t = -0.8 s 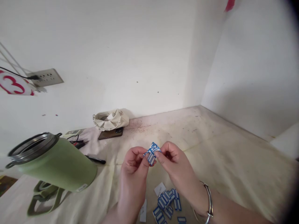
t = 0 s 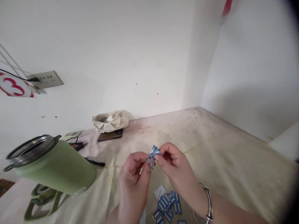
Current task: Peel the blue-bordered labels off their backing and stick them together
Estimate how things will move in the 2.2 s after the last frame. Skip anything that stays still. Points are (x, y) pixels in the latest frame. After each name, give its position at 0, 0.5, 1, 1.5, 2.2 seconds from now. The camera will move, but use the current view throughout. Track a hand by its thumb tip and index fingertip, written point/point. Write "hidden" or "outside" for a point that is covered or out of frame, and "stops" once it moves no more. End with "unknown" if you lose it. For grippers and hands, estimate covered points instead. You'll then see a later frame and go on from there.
stack of blue-bordered labels: (153, 156) (154, 156) (156, 159) (160, 166) (153, 155)
left hand: (150, 161)/(149, 159) (151, 161)/(151, 160) (152, 159)/(151, 160) (155, 163)/(154, 162) (149, 160)/(147, 154)
right hand: (155, 155)/(161, 158) (156, 154)/(162, 159) (154, 173)/(152, 149) (154, 178)/(155, 164) (156, 156)/(162, 162)

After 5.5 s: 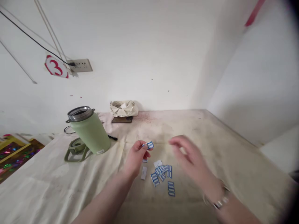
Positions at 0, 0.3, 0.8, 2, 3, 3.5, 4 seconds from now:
stack of blue-bordered labels: (149, 146) (148, 160) (149, 159) (157, 165) (158, 168) (157, 166) (159, 169)
blue-bordered label sheet: (160, 170) (159, 170) (168, 166) (158, 166) hidden hidden hidden
left hand: (148, 145)/(148, 148) (148, 160)/(148, 162) (149, 159)/(149, 160) (156, 166)/(155, 167) (160, 170)/(158, 171) (158, 169)/(157, 169) (157, 172)/(159, 171)
right hand: (168, 154)/(163, 152) (162, 174)/(158, 169) (165, 167)/(165, 170) (161, 169)/(164, 175) (161, 169)/(163, 176) (160, 169)/(163, 174) (163, 169)/(163, 169)

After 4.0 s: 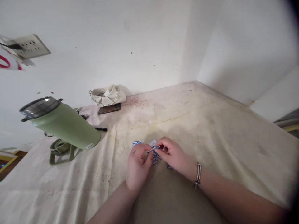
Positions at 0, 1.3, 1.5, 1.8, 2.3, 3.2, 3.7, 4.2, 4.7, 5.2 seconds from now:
stack of blue-bordered labels: (153, 149) (153, 147) (146, 141) (140, 138) (145, 139) (154, 146) (156, 149) (153, 146) (150, 143) (150, 143)
blue-bordered label sheet: (152, 159) (152, 159) (152, 159) (151, 156) (157, 152) (157, 147) hidden hidden hidden hidden
left hand: (151, 152)/(153, 152) (154, 150)/(154, 151) (145, 143)/(145, 144) (140, 140)/(139, 140) (143, 142)/(143, 143) (156, 151)/(154, 152) (157, 152)/(156, 154) (152, 147)/(152, 150) (148, 145)/(148, 148) (149, 145)/(149, 148)
right hand: (157, 148)/(157, 148) (158, 149)/(159, 152) (156, 150)/(156, 148) (152, 160)/(147, 152) (156, 152)/(157, 159) (157, 150)/(159, 149) (158, 151)/(159, 153) (162, 146)/(161, 144) (164, 151)/(162, 148) (163, 146)/(164, 148)

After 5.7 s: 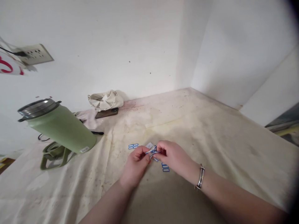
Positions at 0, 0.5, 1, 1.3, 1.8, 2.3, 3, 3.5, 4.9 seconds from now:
stack of blue-bordered labels: (152, 151) (156, 154) (155, 154) (153, 153) (153, 152) (151, 150) (143, 144) (144, 144) (153, 151)
left hand: (152, 153)/(152, 156) (155, 157)/(156, 158) (155, 156)/(155, 158) (153, 154)/(153, 157) (154, 153)/(153, 156) (150, 151)/(150, 153) (143, 146)/(144, 147) (144, 147)/(145, 147) (153, 155)/(154, 156)
right hand: (156, 155)/(160, 156) (157, 158)/(155, 154) (157, 160)/(152, 150) (155, 160)/(148, 150) (157, 157)/(150, 151) (157, 153)/(155, 150) (161, 153)/(159, 151) (161, 152)/(162, 153) (158, 153)/(155, 151)

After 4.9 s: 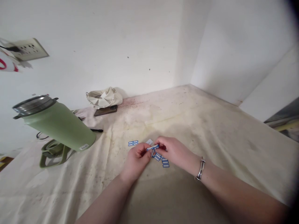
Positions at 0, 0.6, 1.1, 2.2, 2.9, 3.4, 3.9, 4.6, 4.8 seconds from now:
stack of blue-bordered labels: (153, 147) (139, 139) (141, 140) (154, 147) (142, 141) (145, 142) (148, 144) (157, 154) (158, 153)
left hand: (153, 151)/(153, 152) (140, 141)/(140, 142) (142, 141)/(142, 143) (153, 151)/(154, 152) (142, 142)/(143, 143) (145, 143)/(145, 144) (150, 146)/(149, 148) (161, 154)/(161, 155) (162, 154)/(164, 153)
right hand: (157, 150)/(155, 147) (158, 157)/(158, 151) (159, 154)/(160, 156) (157, 150)/(158, 150) (159, 162)/(159, 159) (156, 153)/(158, 155) (158, 145)/(156, 144) (158, 139)/(158, 141) (157, 138)/(158, 140)

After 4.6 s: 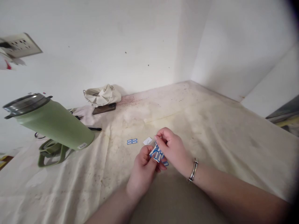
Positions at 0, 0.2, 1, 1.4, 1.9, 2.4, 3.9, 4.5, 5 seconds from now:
stack of blue-bordered labels: (156, 152) (157, 152) (158, 148) (151, 142) (142, 142) (148, 143) (148, 145) (150, 146) (154, 149)
blue-bordered label sheet: (165, 162) (165, 162) (165, 162) (165, 162) (165, 162) (165, 162) (166, 155) (162, 153) (165, 152)
left hand: (160, 153)/(160, 154) (161, 152)/(162, 152) (161, 150)/(162, 151) (152, 145)/(152, 145) (144, 143)/(144, 144) (148, 146)/(149, 146) (149, 147)/(151, 148) (152, 147)/(154, 149) (156, 149)/(159, 152)
right hand: (156, 137)/(157, 140) (156, 137)/(157, 139) (157, 133)/(156, 137) (159, 134)/(159, 139) (163, 142)/(163, 138) (164, 147)/(166, 148) (165, 150)/(157, 150) (163, 154)/(157, 155) (163, 153)/(159, 157)

